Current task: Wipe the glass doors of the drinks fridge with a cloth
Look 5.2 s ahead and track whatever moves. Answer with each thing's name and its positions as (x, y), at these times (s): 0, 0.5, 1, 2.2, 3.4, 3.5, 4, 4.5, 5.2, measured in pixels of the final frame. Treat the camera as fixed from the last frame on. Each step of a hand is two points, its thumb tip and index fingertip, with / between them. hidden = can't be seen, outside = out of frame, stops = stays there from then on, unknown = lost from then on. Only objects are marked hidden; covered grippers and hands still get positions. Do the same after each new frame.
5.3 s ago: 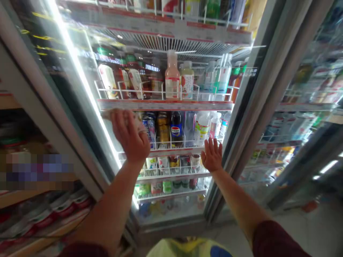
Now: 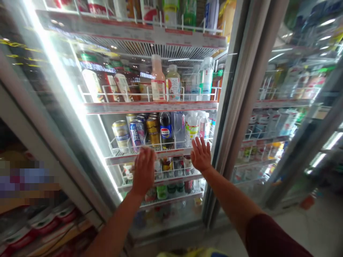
small beige cloth: (146, 154) (166, 159) (171, 154) (126, 130) (142, 167) (124, 156) (108, 152) (136, 130) (183, 146)
left hand: (147, 160)/(151, 147) (158, 161)/(170, 150) (167, 157)/(179, 147) (143, 146)/(140, 131) (146, 169)/(145, 157) (137, 164)/(134, 151) (130, 158)/(114, 147) (155, 143)/(147, 129) (187, 151)/(190, 138)

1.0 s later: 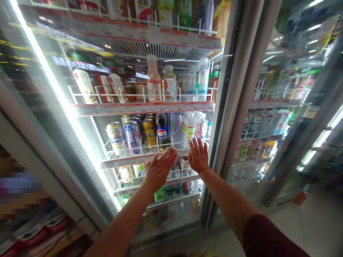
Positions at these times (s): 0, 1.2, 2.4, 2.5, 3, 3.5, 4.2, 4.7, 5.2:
small beige cloth: (168, 156) (121, 132) (138, 170) (119, 159) (101, 155) (131, 132) (180, 147) (165, 160) (148, 169)
left hand: (164, 158)/(176, 149) (139, 148)/(135, 133) (142, 172)/(141, 159) (133, 167)/(129, 153) (125, 161)/(108, 150) (151, 145)/(143, 130) (184, 153)/(187, 139) (166, 164)/(171, 153) (154, 173)/(153, 160)

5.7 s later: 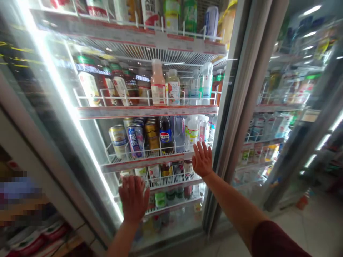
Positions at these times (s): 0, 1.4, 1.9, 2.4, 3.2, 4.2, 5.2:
small beige cloth: (131, 180) (166, 157) (159, 171) (149, 168) (156, 167) (163, 171) (171, 152)
left hand: (144, 184)/(133, 173) (169, 164)/(173, 153) (162, 175)/(162, 161) (155, 171)/(154, 158) (160, 173)/(162, 161) (159, 181)/(157, 169) (126, 162)/(124, 146)
right hand: (194, 156)/(195, 146) (194, 157)/(195, 146) (194, 157)/(195, 146) (194, 157)/(193, 146) (194, 157)/(195, 146) (177, 175)/(178, 157) (166, 157)/(158, 145)

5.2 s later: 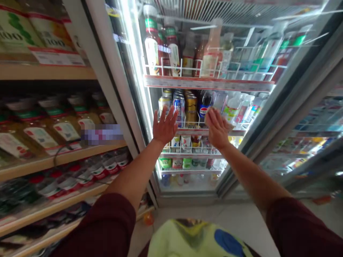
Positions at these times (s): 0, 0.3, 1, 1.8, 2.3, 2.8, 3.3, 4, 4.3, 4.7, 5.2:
small beige cloth: (219, 121) (209, 130) (207, 122) (204, 129) (202, 129) (203, 131) (203, 131) (202, 133) (197, 138) (209, 121) (226, 144)
left hand: (177, 125)/(178, 111) (177, 125)/(178, 111) (177, 125)/(177, 111) (177, 125)/(177, 111) (178, 125)/(179, 110) (178, 126)/(178, 111) (177, 126)/(178, 111) (177, 125)/(180, 111) (177, 125)/(179, 111) (177, 125)/(177, 110) (182, 155)/(182, 148)
right hand: (211, 126)/(208, 113) (204, 132)/(202, 120) (201, 130)/(202, 116) (199, 135)/(198, 122) (199, 137)/(196, 124) (200, 137)/(196, 124) (200, 137)/(197, 126) (197, 138)/(196, 126) (189, 142)/(185, 132) (201, 129)/(199, 119) (216, 149)/(216, 144)

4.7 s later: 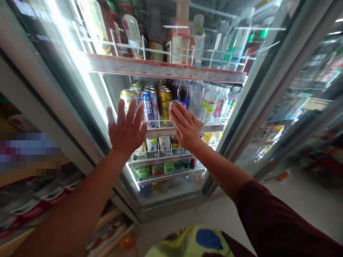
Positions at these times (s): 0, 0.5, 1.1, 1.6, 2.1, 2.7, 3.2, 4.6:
small beige cloth: (185, 116) (207, 143) (204, 156) (196, 158) (193, 168) (194, 165) (179, 176) (169, 168)
left hand: (146, 125)/(141, 105) (159, 162)/(157, 154) (163, 167)/(158, 156) (162, 167)/(159, 157) (163, 167)/(159, 157) (162, 167)/(160, 159) (183, 188)/(181, 178) (173, 175)/(174, 171)
right hand: (177, 128)/(171, 114) (197, 149)/(196, 143) (194, 159)/(192, 153) (186, 162)/(182, 157) (185, 168)/(179, 165) (186, 170)/(181, 168) (180, 183)/(185, 177) (195, 170)/(198, 166)

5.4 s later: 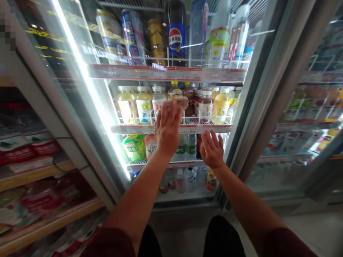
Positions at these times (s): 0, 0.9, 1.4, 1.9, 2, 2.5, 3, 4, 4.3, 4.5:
small beige cloth: (176, 105) (142, 108) (135, 100) (134, 117) (160, 141) (143, 150) (132, 144) (155, 118) (179, 140) (164, 116)
left hand: (177, 128)/(184, 112) (147, 130)/(154, 115) (142, 126)/(148, 109) (144, 137)/(149, 122) (151, 148)/(161, 139) (140, 159)/(148, 148) (134, 155)/(137, 141) (165, 135)/(164, 118) (181, 149)/(185, 136) (176, 137)/(177, 120)
right hand: (202, 146)/(201, 134) (202, 146)/(200, 134) (202, 146)/(202, 135) (202, 146)/(202, 135) (202, 146)/(202, 135) (202, 146)/(202, 134) (202, 146)/(202, 135) (203, 154)/(203, 144) stops

